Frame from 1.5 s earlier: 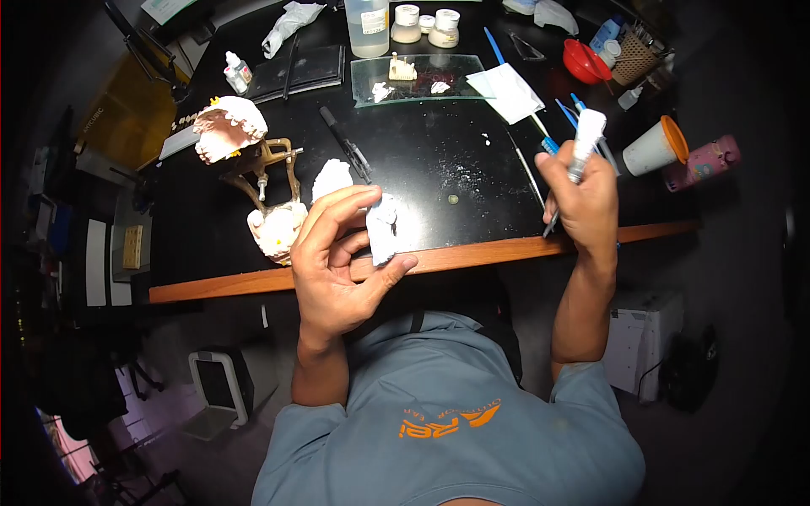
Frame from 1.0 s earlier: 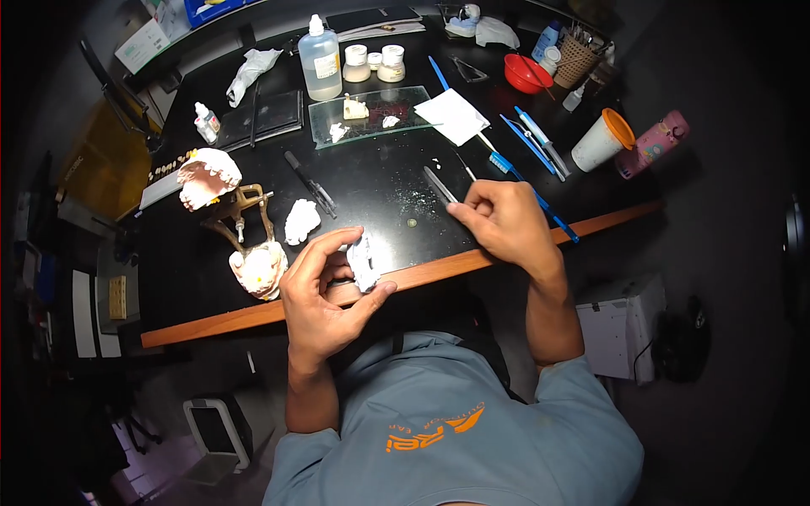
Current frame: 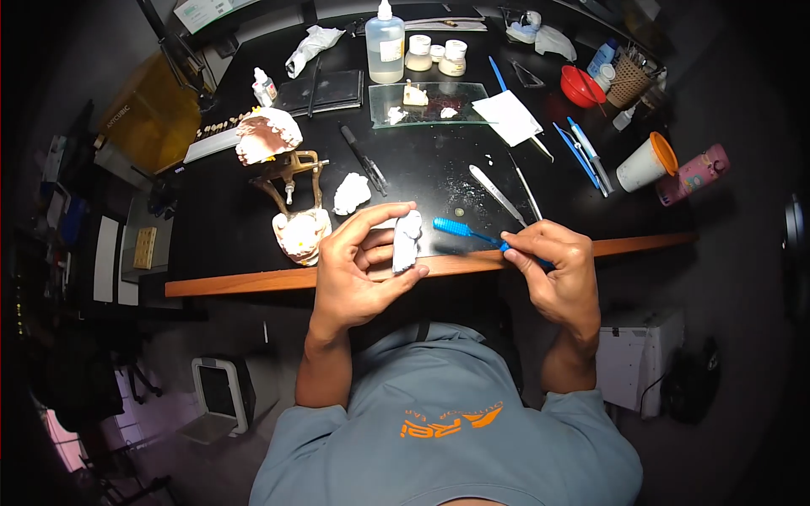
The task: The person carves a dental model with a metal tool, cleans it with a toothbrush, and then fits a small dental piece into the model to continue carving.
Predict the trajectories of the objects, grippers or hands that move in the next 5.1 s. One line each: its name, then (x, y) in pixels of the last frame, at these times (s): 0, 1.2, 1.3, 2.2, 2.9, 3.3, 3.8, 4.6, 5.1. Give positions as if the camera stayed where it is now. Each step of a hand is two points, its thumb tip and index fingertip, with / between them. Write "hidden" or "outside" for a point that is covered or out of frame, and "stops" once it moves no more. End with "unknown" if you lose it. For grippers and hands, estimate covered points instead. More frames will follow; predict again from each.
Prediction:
small white plaster dental model: (406, 240) (401, 222) (404, 212) (405, 227) (408, 232) stops
blue toothbrush: (494, 242) (582, 204) stops
thin metal dental carving tool: (528, 192) (528, 192) (528, 192) (524, 209) (500, 238) (491, 261) (483, 273) (481, 274) (477, 279)
left hand: (423, 267)/(410, 209) (417, 245)/(403, 190) (418, 230)/(408, 177) (420, 230)/(418, 197) (425, 233)/(420, 206) stops
right hand: (507, 247)/(501, 231) (587, 203)/(592, 193) (560, 198)/(564, 191) (530, 212)/(523, 200) (472, 225)/(476, 212) (459, 239)/(464, 231) (445, 240)/(465, 245) (444, 243)/(462, 247) (441, 249)/(459, 251)

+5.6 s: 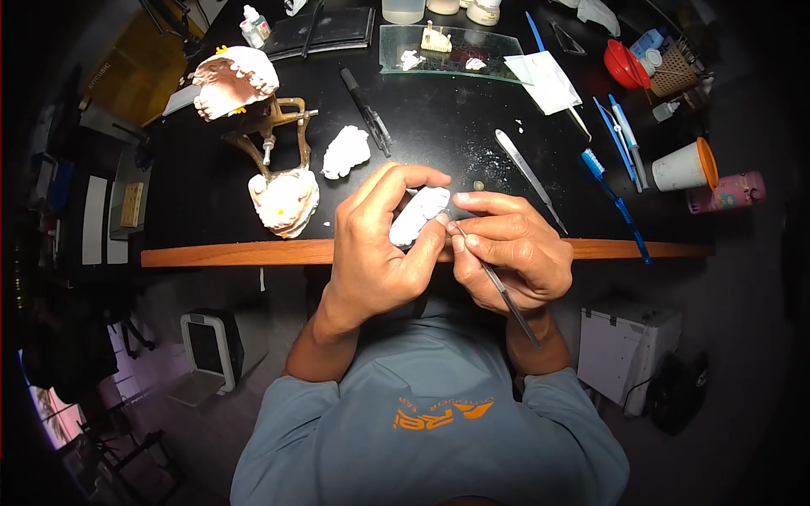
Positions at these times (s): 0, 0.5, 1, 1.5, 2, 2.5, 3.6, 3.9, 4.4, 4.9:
thin metal dental carving tool: (495, 281) (497, 281) (497, 282) (501, 281) (508, 279) (498, 280) (507, 284) (508, 281) (524, 279) (505, 279)
left hand: (437, 216)/(440, 182) (435, 216)/(438, 183) (430, 219)/(438, 184) (431, 220)/(437, 187) (435, 220)/(437, 189) (433, 220)/(439, 189) (433, 224)/(437, 192) (434, 225)/(438, 193) (454, 222)/(439, 191) (447, 223)/(446, 196)
right hand: (452, 243)/(465, 236) (450, 246)/(464, 239) (451, 248)/(466, 243) (459, 246)/(470, 242) (470, 231)/(477, 237) (451, 249)/(466, 241) (462, 244)/(474, 242) (472, 234)/(478, 240) (479, 244)/(493, 248) (460, 248)/(471, 245)

